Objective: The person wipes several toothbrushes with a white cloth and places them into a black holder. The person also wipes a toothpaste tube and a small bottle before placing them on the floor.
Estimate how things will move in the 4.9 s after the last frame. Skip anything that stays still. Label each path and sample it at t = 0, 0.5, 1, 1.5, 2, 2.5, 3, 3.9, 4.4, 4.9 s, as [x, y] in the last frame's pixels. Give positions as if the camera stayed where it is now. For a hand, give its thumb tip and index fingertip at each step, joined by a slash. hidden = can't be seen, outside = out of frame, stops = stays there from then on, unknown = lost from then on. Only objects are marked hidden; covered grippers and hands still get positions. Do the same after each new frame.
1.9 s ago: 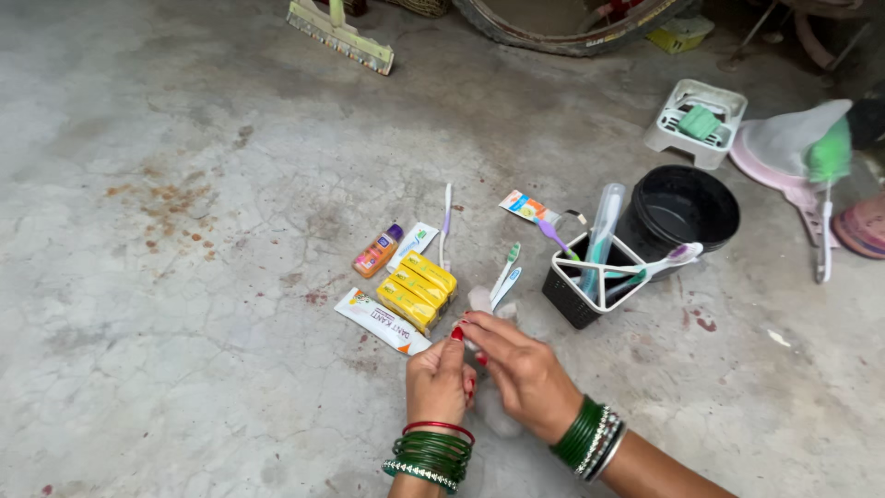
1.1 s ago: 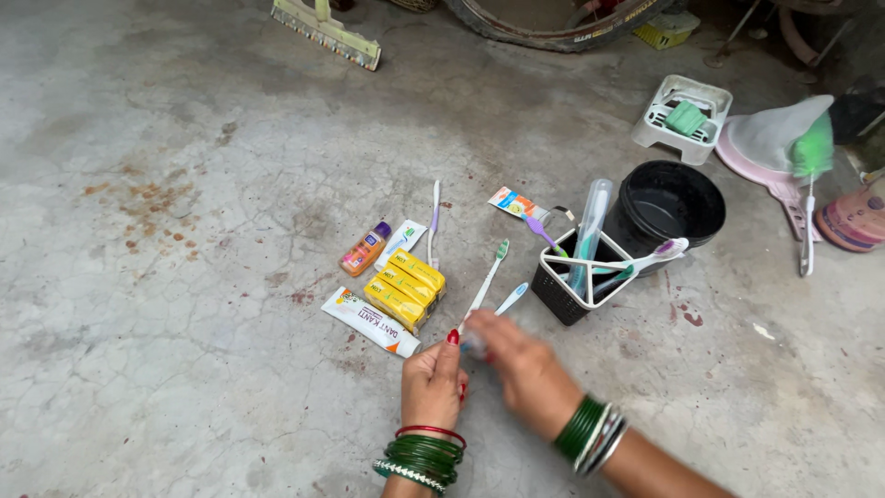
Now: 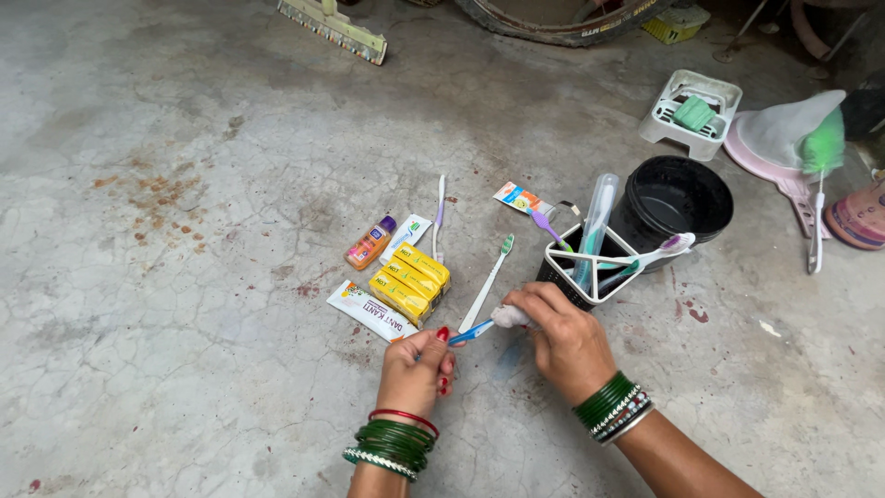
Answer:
blue and white toothbrush: [473, 332] [479, 321] [473, 323] [484, 311] [462, 326] [465, 316] [467, 337] [494, 307] [503, 311] [502, 309]
white cloth: [509, 318] [523, 295] [484, 297] [462, 314] [471, 319] [520, 298] [521, 326] [463, 340] [472, 342] [468, 333]
left hand: [445, 332]/[462, 344] [450, 342]/[457, 333] [456, 341]/[461, 331] [447, 339]/[456, 332] [445, 335]/[454, 328] [422, 325]/[439, 327] [433, 341]/[459, 337] [446, 341]/[465, 346] stops
right hand: [537, 328]/[511, 298] [524, 319]/[525, 286] [497, 327]/[478, 300] [483, 356]/[459, 319] [507, 338]/[466, 300] [532, 303]/[517, 271] [521, 301]/[521, 277] [474, 362]/[451, 339] [484, 368]/[455, 342] [482, 361]/[456, 338]

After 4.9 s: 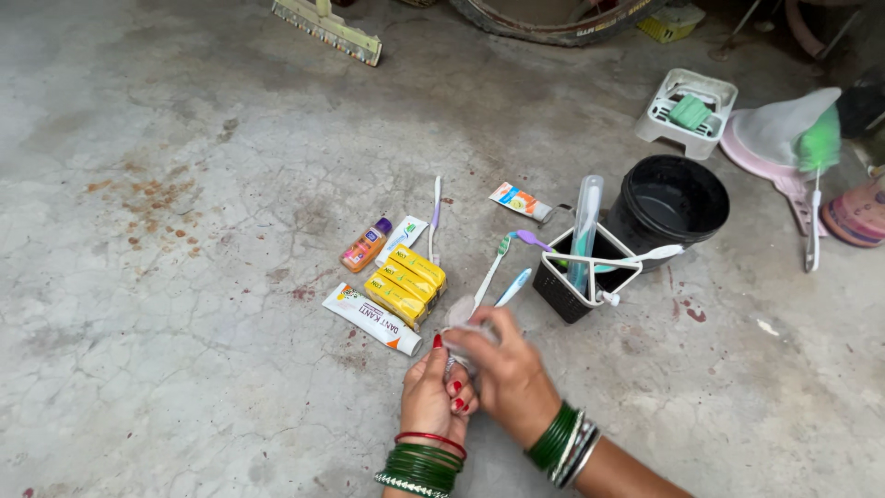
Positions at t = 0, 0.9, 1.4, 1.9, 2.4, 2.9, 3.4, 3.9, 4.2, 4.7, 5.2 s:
blue and white toothbrush: [498, 306] [455, 337] [491, 293] [483, 300] [463, 327] [463, 330] [464, 331] [467, 331] [468, 348] [506, 288] [533, 229]
white cloth: [463, 329] [516, 334] [467, 344] [464, 362] [524, 347] [478, 359] [506, 353] [518, 359] [483, 373] [572, 359] [672, 299]
left hand: [440, 340]/[460, 345] [413, 334]/[443, 337] [452, 328]/[454, 353] [440, 334]/[457, 352] [408, 329]/[433, 360] [437, 336]/[442, 347] [431, 333]/[433, 350] [430, 326]/[441, 348] [447, 336]/[452, 343] [472, 261]/[468, 275] [502, 196]/[497, 212]
right hand: [478, 358]/[452, 334] [516, 325]/[498, 296] [483, 346]/[458, 318] [483, 365]/[448, 324] [524, 314]/[504, 287] [499, 335]/[471, 307] [515, 324]/[500, 293] [527, 320]/[507, 294] [490, 362]/[467, 327] [574, 319]/[569, 290] [697, 264]/[697, 247]

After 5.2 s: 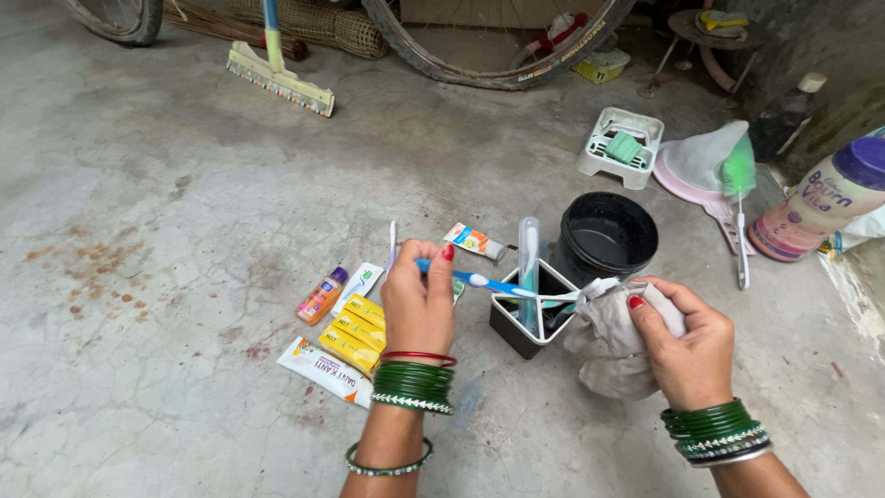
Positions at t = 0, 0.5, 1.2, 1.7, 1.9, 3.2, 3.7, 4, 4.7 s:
blue and white toothbrush: [478, 281] [539, 262] [553, 271] stops
white toothbrush with green bristles: [458, 290] [458, 290] [458, 290] [458, 281] [418, 352] [462, 371] [452, 374] [435, 393] [428, 384]
white cloth: [618, 339] [613, 344] [559, 368] [544, 357] [549, 353] [482, 390] [470, 383] [458, 393] [481, 397]
left hand: [445, 251]/[443, 266] [544, 268]/[524, 220] [519, 328]/[522, 288] [462, 316]/[453, 278] [462, 307]/[462, 265] [425, 415]/[423, 405] [416, 412]/[429, 408] [411, 413]/[427, 408] [389, 409]/[410, 411]
right hand: [636, 304]/[635, 287] [632, 306]/[632, 288] [552, 356]/[552, 303] [538, 336]/[539, 305] [540, 338]/[563, 304] [444, 425]/[427, 392] [450, 420]/[416, 397] [468, 393]/[439, 369] [481, 372]/[465, 346]

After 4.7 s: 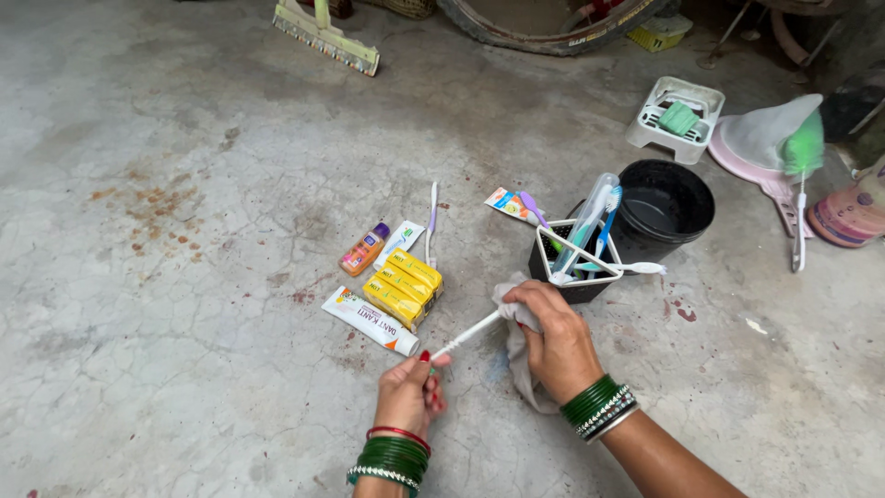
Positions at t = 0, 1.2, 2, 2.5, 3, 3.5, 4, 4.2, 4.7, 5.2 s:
white toothbrush with green bristles: [467, 333] [471, 325] [495, 315] [464, 349] [479, 339] [485, 339] [485, 333] stops
white cloth: [523, 346] [470, 366] [483, 383] [492, 374] [501, 382] [503, 389] [502, 387] [497, 377] [518, 379] [517, 387]
left hand: [427, 356]/[446, 359] [460, 358]/[464, 347] [463, 362]/[470, 352] [447, 364]/[460, 353] [455, 364]/[464, 355] [457, 350]/[463, 344] [456, 343]/[461, 338] [458, 344]/[464, 340] [458, 359]/[467, 351] [437, 347]/[448, 339]
right hand: [523, 323]/[509, 296] [494, 364]/[459, 338] [490, 360]/[459, 346] [496, 359]/[485, 327] [501, 343]/[484, 318] [498, 343]/[483, 328] [499, 340]/[484, 319] [492, 343]/[481, 322] [522, 332]/[516, 313] [522, 333]/[516, 318]

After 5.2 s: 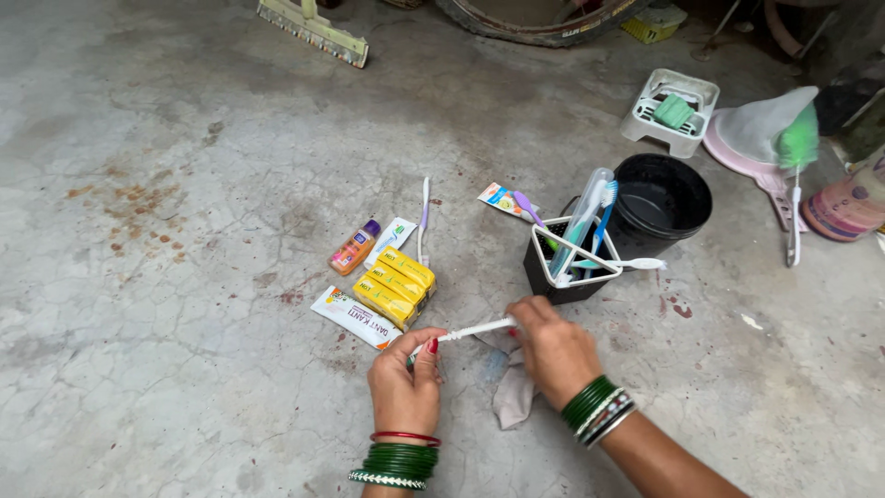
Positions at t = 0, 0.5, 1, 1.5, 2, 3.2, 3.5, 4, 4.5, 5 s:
white toothbrush with green bristles: [478, 329] [488, 332] [483, 335] [492, 342] [486, 346] [486, 339] [489, 336] [477, 348] [486, 329] [498, 246]
white cloth: [513, 385] [511, 388] [523, 384] [510, 393] [505, 390] [499, 377] [531, 378] [485, 376] [514, 375] [564, 356]
left hand: [432, 345]/[443, 336] [456, 352]/[465, 343] [441, 349]/[455, 356] [476, 359]/[474, 351] [464, 359]/[466, 356] [458, 356]/[463, 347] [456, 344]/[455, 342] [468, 353]/[472, 346] [458, 340]/[464, 330] [467, 246]/[470, 239]
right hand: [519, 329]/[512, 314] [513, 331]/[505, 317] [521, 328]/[515, 312] [504, 348]/[491, 330] [497, 356]/[486, 339] [510, 350]/[482, 326] [542, 324]/[523, 307] [499, 356]/[476, 333] [519, 337]/[505, 316] [576, 334]/[570, 305]

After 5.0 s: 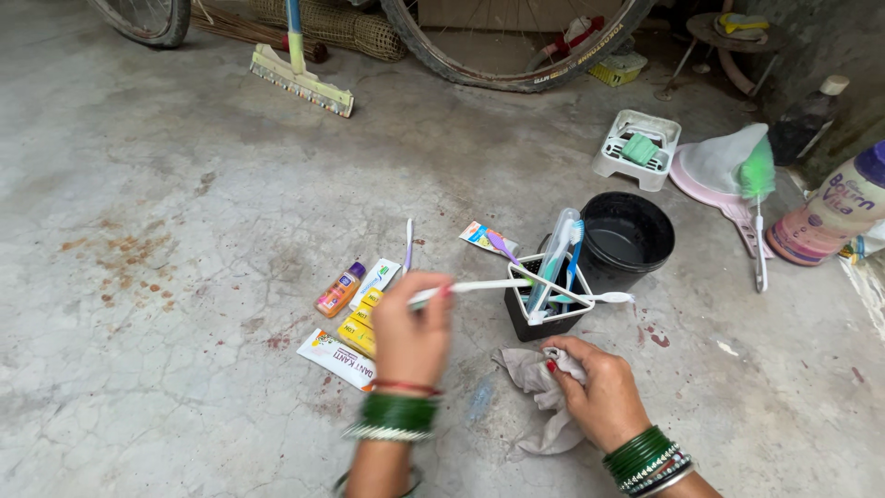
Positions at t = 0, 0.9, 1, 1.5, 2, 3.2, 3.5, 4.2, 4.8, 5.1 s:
white toothbrush with green bristles: [476, 286] [530, 280] stops
lavender and white toothbrush: [408, 255] [408, 255] [408, 255] [427, 253] [429, 304] [439, 399] [445, 386] [456, 360] [461, 349] [456, 365]
white cloth: [545, 394] [527, 387] [523, 389] [499, 365] [496, 375] [442, 387] [468, 377] [447, 387] [458, 384] [463, 348]
left hand: [443, 289]/[446, 281] [472, 332]/[471, 288] [458, 324]/[458, 291] [422, 282]/[423, 283] [406, 320]/[404, 309] [429, 430]/[425, 415] [428, 427]/[428, 414] [438, 417]/[433, 403] stops
right hand: [555, 372]/[548, 342] [531, 381]/[520, 334] [525, 386]/[509, 341] [503, 389]/[499, 327] [499, 371]/[511, 335] [457, 394]/[434, 372] [486, 352]/[470, 334] [461, 403]/[437, 380] [467, 391]/[444, 369] [475, 357]/[460, 333]

